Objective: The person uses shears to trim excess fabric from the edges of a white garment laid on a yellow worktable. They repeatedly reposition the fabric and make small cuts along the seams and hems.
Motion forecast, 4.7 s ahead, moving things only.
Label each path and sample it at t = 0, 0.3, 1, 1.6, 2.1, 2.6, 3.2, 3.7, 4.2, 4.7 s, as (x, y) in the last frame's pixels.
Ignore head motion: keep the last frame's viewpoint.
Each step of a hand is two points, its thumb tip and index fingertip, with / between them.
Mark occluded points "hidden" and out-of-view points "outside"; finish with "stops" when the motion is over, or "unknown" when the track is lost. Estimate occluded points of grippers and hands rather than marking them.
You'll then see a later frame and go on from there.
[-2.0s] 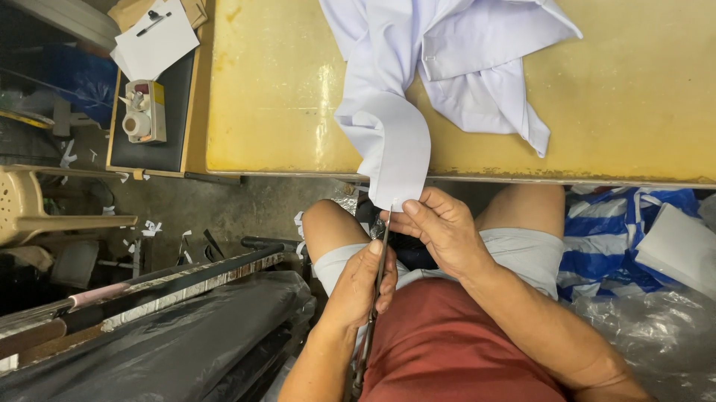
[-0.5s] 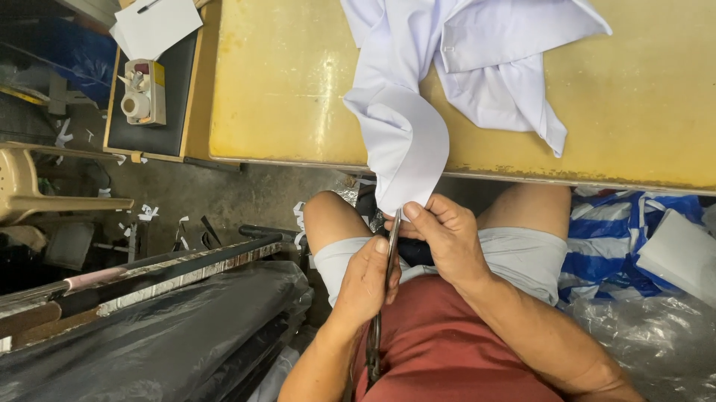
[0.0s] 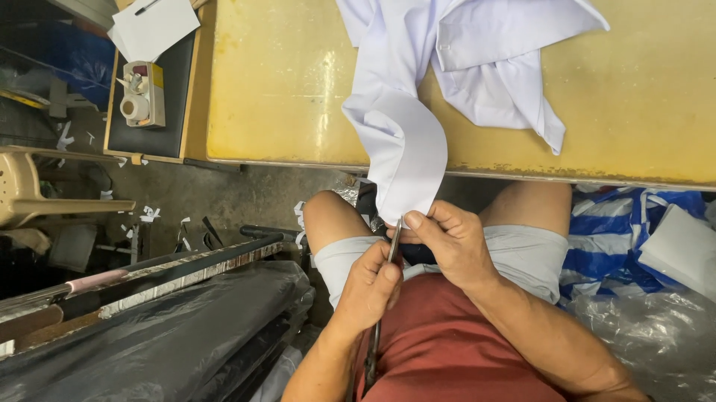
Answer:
metal shears with black handles: (383, 293) (383, 302) (387, 295) (371, 277) (388, 248) (386, 242) (378, 241) (378, 244) (382, 247) (386, 249)
left hand: (394, 258)/(401, 273) (383, 249)/(402, 282) (406, 264)/(393, 283) (388, 241)/(390, 242) (411, 208)/(407, 216) (410, 208)/(402, 219) (395, 207)/(391, 200) (394, 211)/(395, 214) (402, 210)/(401, 214) (402, 209)/(404, 212)
right hand: (405, 214)/(401, 224) (405, 222)/(401, 230) (412, 225)/(399, 224) (410, 216)/(402, 222) (433, 218)/(421, 210) (431, 217)/(421, 209) (412, 202)/(399, 196) (409, 210)/(400, 207) (415, 209)/(407, 210) (419, 206)/(411, 207)

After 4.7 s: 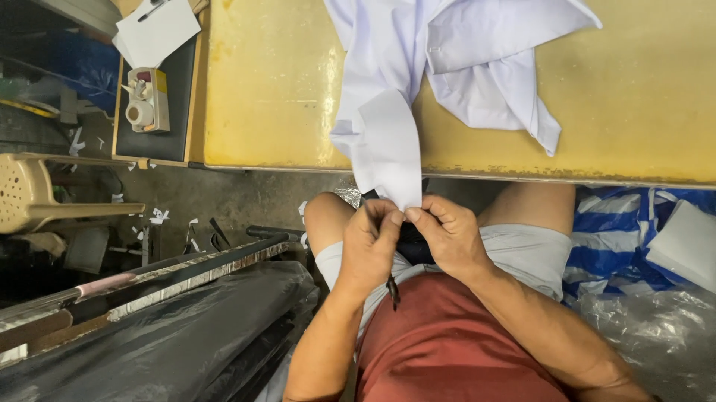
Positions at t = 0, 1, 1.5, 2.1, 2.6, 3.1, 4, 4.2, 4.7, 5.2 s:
metal shears with black handles: (381, 252) (377, 244) (377, 277) (365, 260) (364, 254) (366, 255) (370, 256) (353, 263) (360, 239) (363, 239)
left hand: (396, 212)/(399, 215) (396, 214)/(389, 212) (345, 259)/(374, 241) (357, 246)/(355, 253) (387, 242)/(355, 243) (385, 239)/(360, 246) (378, 241)/(366, 252) (353, 226)/(357, 228) (376, 205)/(374, 214) (374, 210)/(368, 202)
right hand: (414, 209)/(406, 210) (407, 209)/(402, 215) (413, 203)/(413, 214) (393, 201)/(388, 212) (388, 209)/(386, 224) (383, 210)/(380, 230) (388, 212)/(379, 224) (391, 206)/(388, 221) (402, 212)/(389, 209) (397, 208)/(385, 205)

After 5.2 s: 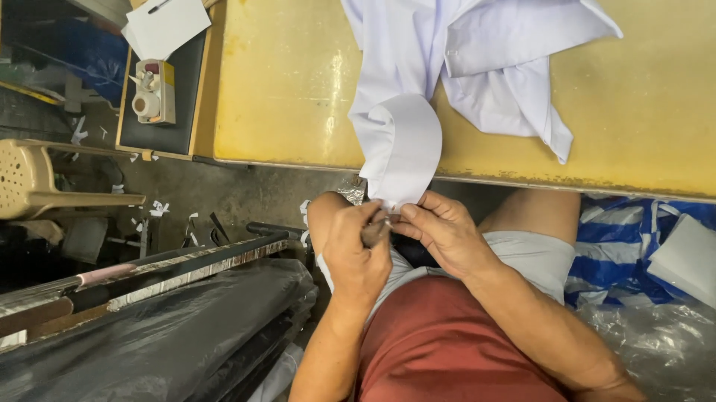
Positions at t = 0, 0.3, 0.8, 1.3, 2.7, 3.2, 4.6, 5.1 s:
metal shears with black handles: (373, 238) (385, 241) (380, 234) (382, 237) (368, 264) (373, 257) (368, 263) (382, 251)
left hand: (385, 210)/(379, 202) (394, 212)/(388, 216) (397, 215)/(391, 210) (394, 211)/(393, 212) (361, 248)/(362, 255) (371, 235)/(364, 248) (374, 218)/(377, 222) (401, 209)/(394, 219)
right hand: (407, 209)/(394, 205) (401, 216)/(395, 222) (406, 210)/(400, 215) (407, 205)/(400, 212) (404, 198)/(403, 215) (396, 205)/(398, 226) (406, 209)/(399, 221) (419, 213)/(403, 211)

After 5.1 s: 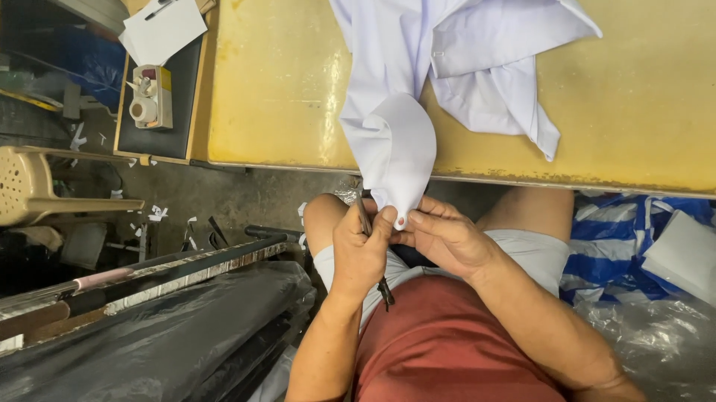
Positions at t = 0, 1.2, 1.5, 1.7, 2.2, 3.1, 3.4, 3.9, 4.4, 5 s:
metal shears with black handles: (374, 248) (378, 239) (373, 237) (379, 245) (379, 242) (379, 236) (380, 278) (362, 268) (358, 259) (360, 253)
left hand: (391, 206)/(385, 216) (398, 219)/(391, 212) (384, 218)/(387, 211) (384, 223)/(386, 219) (389, 218)/(388, 219) (393, 213)/(391, 214) (368, 241)/(382, 235) (353, 249)/(365, 260) (350, 242)/(351, 247) (383, 237)/(352, 248)
right hand: (409, 210)/(394, 208) (406, 209)/(396, 212) (402, 212)/(394, 219) (402, 217)/(396, 224) (404, 210)/(399, 221) (406, 210)/(400, 216) (409, 203)/(406, 213) (403, 196)/(395, 202) (373, 201)/(373, 215) (376, 203)/(380, 221)

